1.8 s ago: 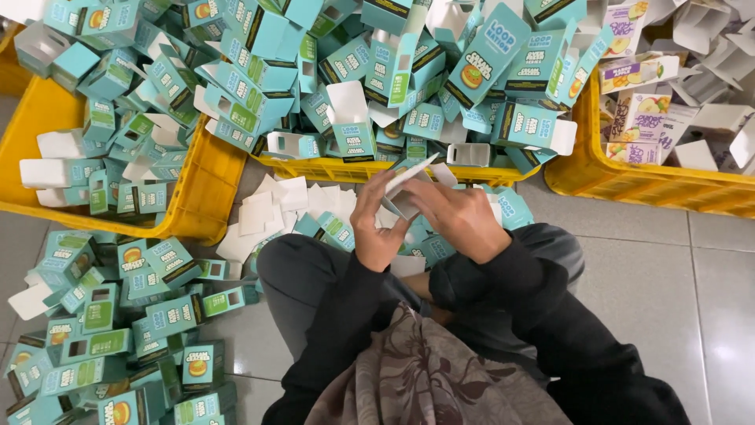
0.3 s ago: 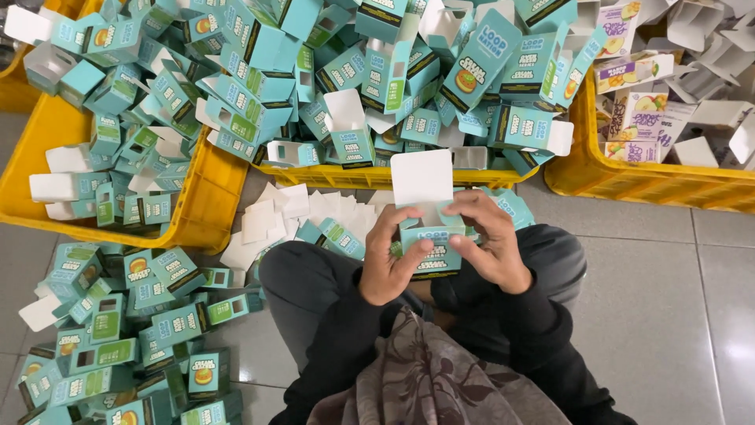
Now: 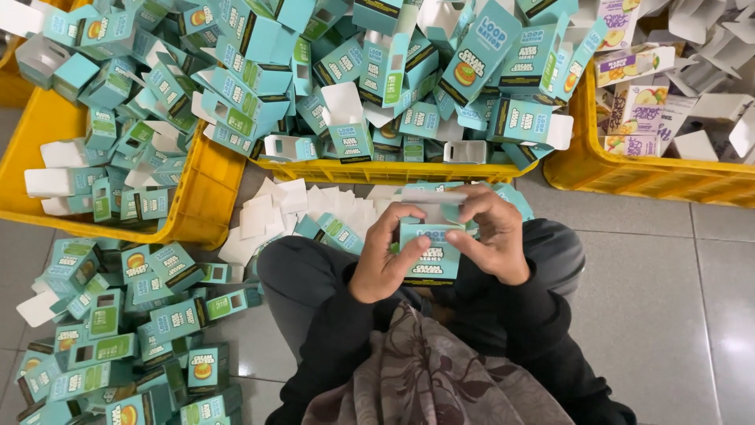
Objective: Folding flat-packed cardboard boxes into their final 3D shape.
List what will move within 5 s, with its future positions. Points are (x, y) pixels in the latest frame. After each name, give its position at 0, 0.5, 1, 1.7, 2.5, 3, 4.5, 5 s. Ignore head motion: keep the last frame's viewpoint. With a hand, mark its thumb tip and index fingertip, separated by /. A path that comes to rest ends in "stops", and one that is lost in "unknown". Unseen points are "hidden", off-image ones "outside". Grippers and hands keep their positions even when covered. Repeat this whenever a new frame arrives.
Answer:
teal cardboard box: (429, 242) (423, 219) (426, 218) (428, 217) (412, 221) (125, 303) (110, 343) (110, 343)
teal cardboard box: (479, 54) (479, 54) (479, 54) (479, 54) (479, 54) (479, 54) (455, 102) (417, 200)
left hand: (426, 237)/(425, 212) (448, 244)/(387, 174) (444, 246)/(382, 177) (441, 245)/(376, 175) (429, 246)/(364, 181) (168, 292)/(105, 296) (372, 206)/(361, 192) (413, 255)/(410, 169)
right hand: (447, 232)/(461, 219) (439, 211)/(440, 207) (437, 199)/(426, 183) (427, 224)/(419, 181) (422, 228)/(416, 211) (456, 224)/(453, 206) (494, 134)/(475, 138) (464, 185)/(458, 176)

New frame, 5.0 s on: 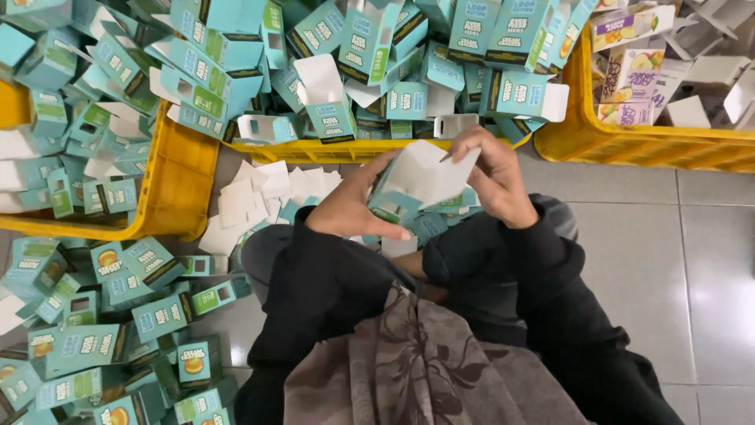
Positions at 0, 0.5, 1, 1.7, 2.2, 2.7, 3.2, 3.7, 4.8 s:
teal cardboard box: (413, 183) (255, 159) (241, 179) (342, 163) (364, 161) (368, 154) (370, 158) (385, 171) (406, 180)
white cardboard insert: hidden hidden hidden (393, 178) (418, 194) (417, 187) (434, 168) (422, 171) hidden
left hand: (407, 239)/(402, 145) (301, 155)/(232, 155) (289, 162)/(226, 170) (342, 194)/(335, 166) (336, 171)/(378, 162) (341, 164)/(380, 150) (378, 193)/(372, 149) (401, 184)/(365, 158) (403, 174)/(369, 169)
right hand: (462, 163)/(455, 154) (360, 201)/(356, 192) (334, 202)/(343, 177) (409, 179)/(407, 160) (437, 180)/(417, 179) (420, 204)/(418, 173) (444, 177)/(451, 158) (439, 190)/(436, 164) (402, 189)/(385, 178)

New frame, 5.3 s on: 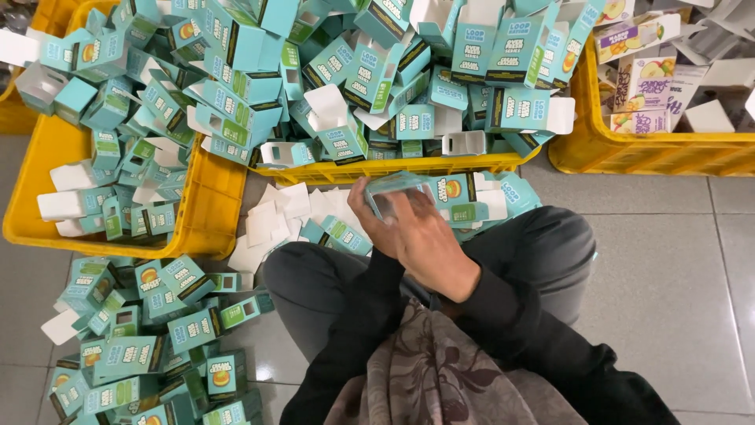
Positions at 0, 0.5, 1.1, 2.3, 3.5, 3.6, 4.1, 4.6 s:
teal cardboard box: (398, 196) (415, 187) (424, 218) (435, 198) (427, 211) (426, 210) (427, 215) (416, 208)
left hand: (398, 201)/(362, 180) (436, 209)/(389, 170) (418, 206)/(419, 194) (463, 225)/(407, 159) (444, 235)/(371, 173) (445, 236)/(374, 173) (449, 242)/(380, 173) (441, 233)/(367, 170)
right hand: (391, 213)/(375, 188) (440, 204)/(446, 167) (445, 195)/(444, 193) (457, 193)/(450, 180) (430, 211)/(425, 178) (430, 211)/(424, 179) (422, 208)/(412, 182) (429, 198)/(423, 186)

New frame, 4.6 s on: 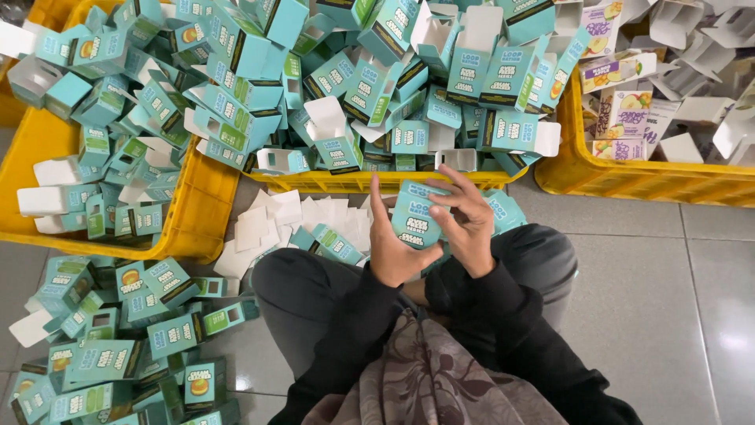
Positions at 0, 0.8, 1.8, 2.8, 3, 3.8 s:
teal cardboard box: (419, 215) (83, 366) (129, 340) stops
teal cardboard box: (471, 66) (471, 66) (448, 123) (276, 192) (278, 196) (385, 218)
left hand: (442, 241)/(372, 176) (117, 352)/(56, 382) (258, 279)/(224, 273) (308, 191)/(267, 193) (309, 194)/(266, 194) (389, 227)/(382, 227)
right hand: (432, 205)/(428, 193) (442, 235)/(437, 219) (473, 122)/(454, 107) (343, 214)/(356, 203) (345, 214)/(354, 199) (426, 204)/(434, 178)

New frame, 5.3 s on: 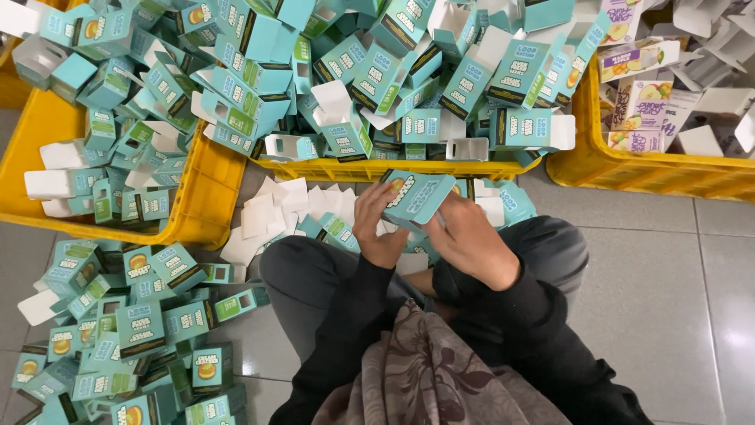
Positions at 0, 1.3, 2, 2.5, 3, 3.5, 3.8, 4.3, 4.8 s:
teal cardboard box: (416, 198) (408, 187) (431, 217) (426, 226) (419, 215) (418, 215) (416, 214) (416, 214) (424, 215)
left hand: (416, 208)/(398, 189) (425, 214)/(396, 180) (438, 235)/(413, 186) (421, 223)/(410, 196) (436, 244)/(397, 189) (439, 239)/(360, 175) (438, 237)/(354, 172) (430, 233)/(345, 170) (438, 240)/(364, 168)
right hand: (428, 206)/(423, 218) (446, 206)/(434, 179) (451, 219)/(446, 188) (438, 225)/(445, 209) (424, 220)/(459, 172) (440, 204)/(426, 187) (430, 201)/(423, 188) (422, 217)/(415, 191) (422, 215)/(412, 198)

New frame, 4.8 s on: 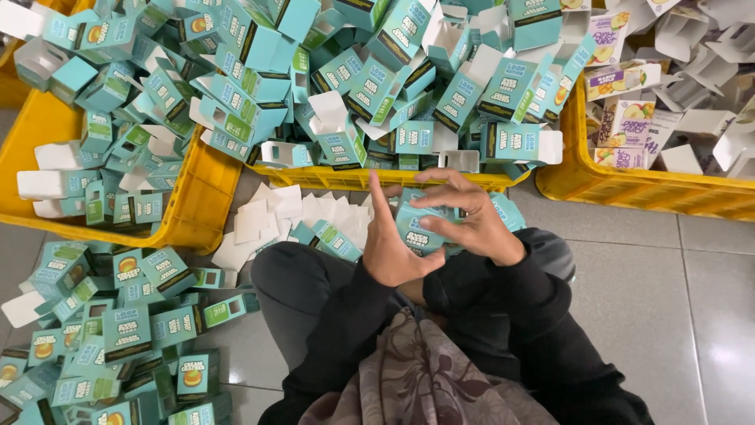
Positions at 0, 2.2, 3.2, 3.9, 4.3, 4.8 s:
teal cardboard box: (460, 98) (465, 102) (287, 181) (289, 186) (288, 183) (277, 188)
teal cardboard box: (519, 143) (519, 143) (519, 143) (469, 199) (490, 92) hidden
right hand: (422, 222)/(413, 205) (465, 113)/(482, 120) (370, 215)/(372, 201) (493, 227)/(467, 194) (517, 129)/(503, 75) (478, 76)/(467, 56)

